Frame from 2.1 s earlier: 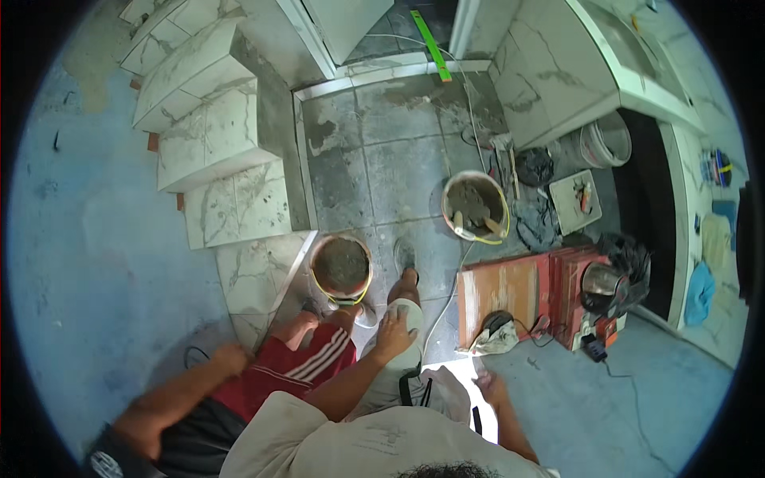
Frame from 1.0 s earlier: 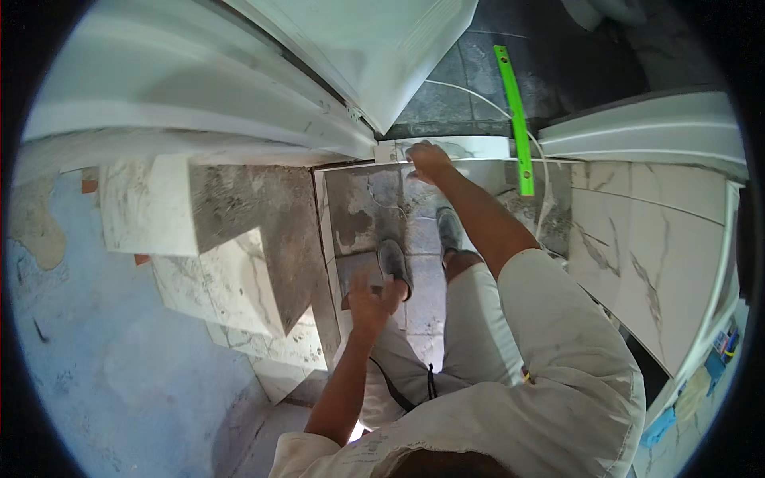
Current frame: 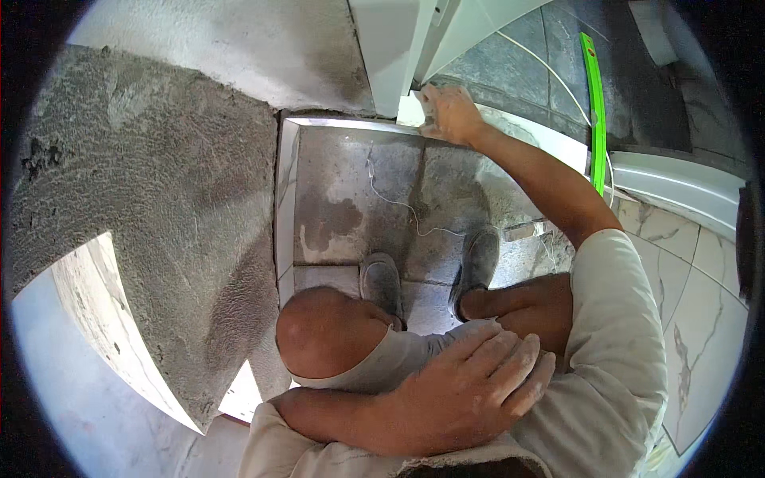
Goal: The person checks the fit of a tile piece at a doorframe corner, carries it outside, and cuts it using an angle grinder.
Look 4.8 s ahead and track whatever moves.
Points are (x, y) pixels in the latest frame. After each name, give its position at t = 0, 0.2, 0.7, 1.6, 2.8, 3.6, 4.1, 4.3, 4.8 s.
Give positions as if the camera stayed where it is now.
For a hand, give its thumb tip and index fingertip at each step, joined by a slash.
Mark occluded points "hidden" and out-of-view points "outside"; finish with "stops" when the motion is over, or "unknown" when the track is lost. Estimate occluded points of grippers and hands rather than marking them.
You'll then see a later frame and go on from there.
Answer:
small notched white tile piece: (412, 110) (411, 112) (414, 110) (416, 111) (413, 111) (395, 176) (393, 162) (394, 159) (407, 148)
left hand: (513, 400)/(543, 359) (511, 409)/(535, 365) (492, 402)/(530, 359) (494, 393)/(531, 346) (493, 382)/(522, 337) (411, 258)/(350, 150) (415, 259)/(348, 154) (404, 258)/(354, 166) (358, 241)/(290, 187)
right hand: (423, 131)/(426, 99) (423, 132)/(425, 97) (432, 126)/(422, 89) (426, 132)/(426, 91) (424, 131)/(419, 89) (418, 200)/(433, 137) (416, 189)/(437, 120) (416, 187)/(440, 120) (424, 176)/(432, 118)

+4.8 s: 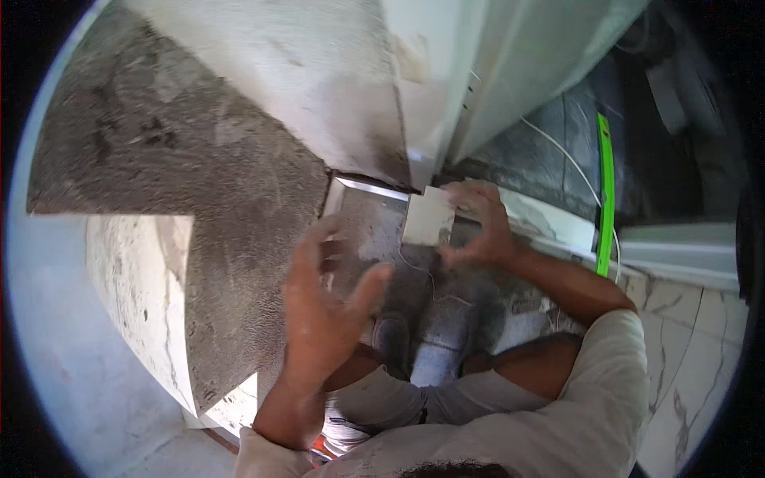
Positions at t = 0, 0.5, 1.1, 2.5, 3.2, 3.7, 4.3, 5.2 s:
small notched white tile piece: (429, 217) (447, 191) (439, 189) (441, 188) (442, 186) (442, 187) (527, 178) hidden
left hand: (382, 277)/(340, 229) (396, 302)/(356, 241) (409, 299)/(357, 236) (438, 251)/(438, 234) (432, 237)/(427, 212) (434, 229)/(429, 210) (517, 192)/(515, 175) unknown
right hand: (441, 243)/(451, 196) (455, 213)/(459, 177) (449, 210)/(452, 173) (450, 195)/(451, 163) (448, 204)/(448, 167) (449, 209)/(451, 173) (517, 202)/(556, 157) unknown

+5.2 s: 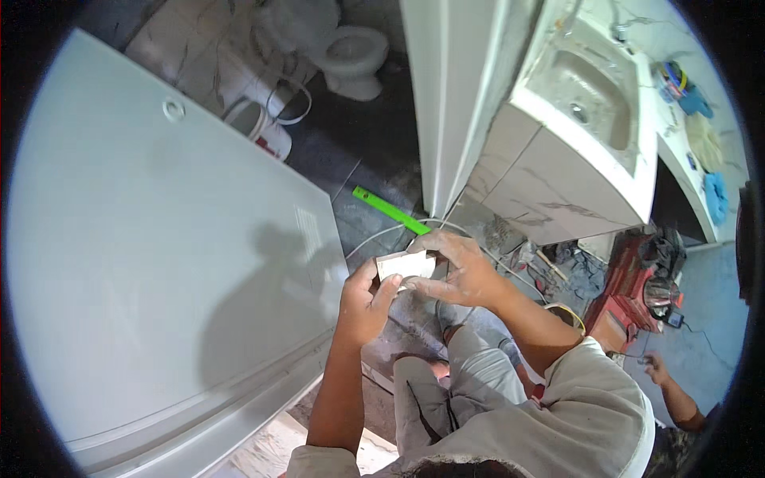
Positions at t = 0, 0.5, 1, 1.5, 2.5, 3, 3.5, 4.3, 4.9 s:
small notched white tile piece: (405, 266) (558, 317) (659, 439) (647, 477) outside outside outside (649, 466) (671, 417)
left hand: (398, 273)/(398, 259) (548, 339)/(566, 267) (629, 475)/(687, 408) (648, 475)/(666, 452) outside outside outside (650, 466)/(653, 462) (672, 417)/(673, 414)
right hand: (416, 287)/(407, 246) (601, 373)/(640, 300) (650, 465)/(668, 411) outside/(650, 471) outside outside outside outside (647, 465)/(644, 464)

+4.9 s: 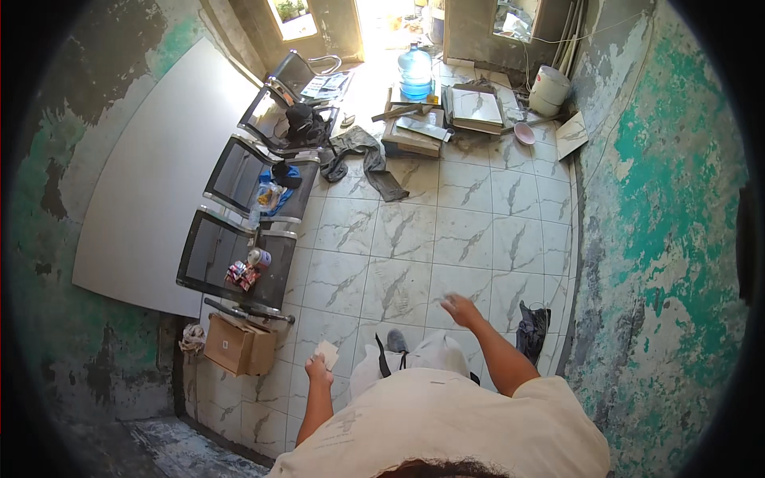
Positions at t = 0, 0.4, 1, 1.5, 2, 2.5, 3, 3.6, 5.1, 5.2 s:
small notched white tile piece: (325, 355) (312, 228) (291, 177) (298, 82) (323, 62) (351, 35) (368, 22) (389, 32) (404, 52) (406, 51)
left hand: (322, 355)/(319, 352) (311, 227)/(308, 224) (285, 175)/(286, 177) (296, 82)/(295, 82) (322, 63)/(321, 64) (349, 36)/(349, 36) (366, 22)/(366, 23) (387, 32)/(386, 34) (404, 52)/(404, 52) (405, 52)/(404, 51)
right hand: (444, 308)/(448, 301) (497, 285)/(498, 296) (374, 81)/(380, 86) (369, 62)/(374, 67) (381, 26)/(386, 30) (397, 24)/(400, 27) (412, 25)/(415, 28) (409, 53)/(410, 53) (450, 63)/(452, 60) (449, 63)/(451, 59)

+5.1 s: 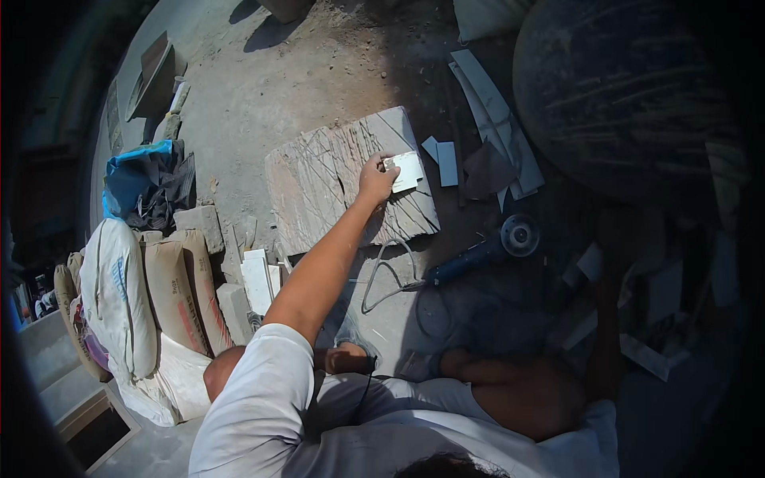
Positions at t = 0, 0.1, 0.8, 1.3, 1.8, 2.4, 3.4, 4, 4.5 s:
small notched white tile piece: (404, 171) (416, 172) (425, 172) (429, 174) (429, 174) (429, 174) (430, 174) (435, 178) (435, 190)
blue angle grinder: (484, 252) (484, 252) (492, 258) (504, 261) (542, 257) (547, 274) (534, 216) (514, 210) (506, 217)
left hand: (409, 174)/(405, 161) (410, 172)/(406, 158) (428, 193)/(415, 159) (465, 249)/(452, 216) (507, 319)/(518, 263) (523, 336)/(529, 292) (430, 193)/(422, 158) (433, 190)/(430, 165) (434, 207)/(429, 182)
right hand: (599, 288)/(610, 259) (597, 289)/(609, 260) (478, 257)/(488, 264) (489, 258)/(499, 257) (542, 267)/(543, 239) (564, 274)/(551, 264) (518, 238)/(543, 195) (500, 234)/(528, 194) (491, 241)/(519, 201)

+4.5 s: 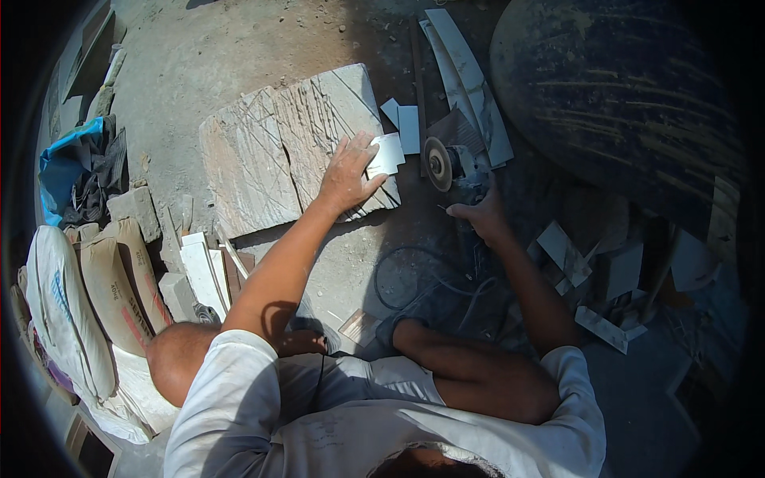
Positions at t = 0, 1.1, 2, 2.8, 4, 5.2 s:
blue angle grinder: (469, 186) (459, 200) (455, 200) (453, 199) hidden (449, 200)
left hand: (382, 173)/(376, 145) (369, 137)/(355, 130) stops
right hand: (449, 211)/(478, 166) (440, 222)/(465, 178) stops

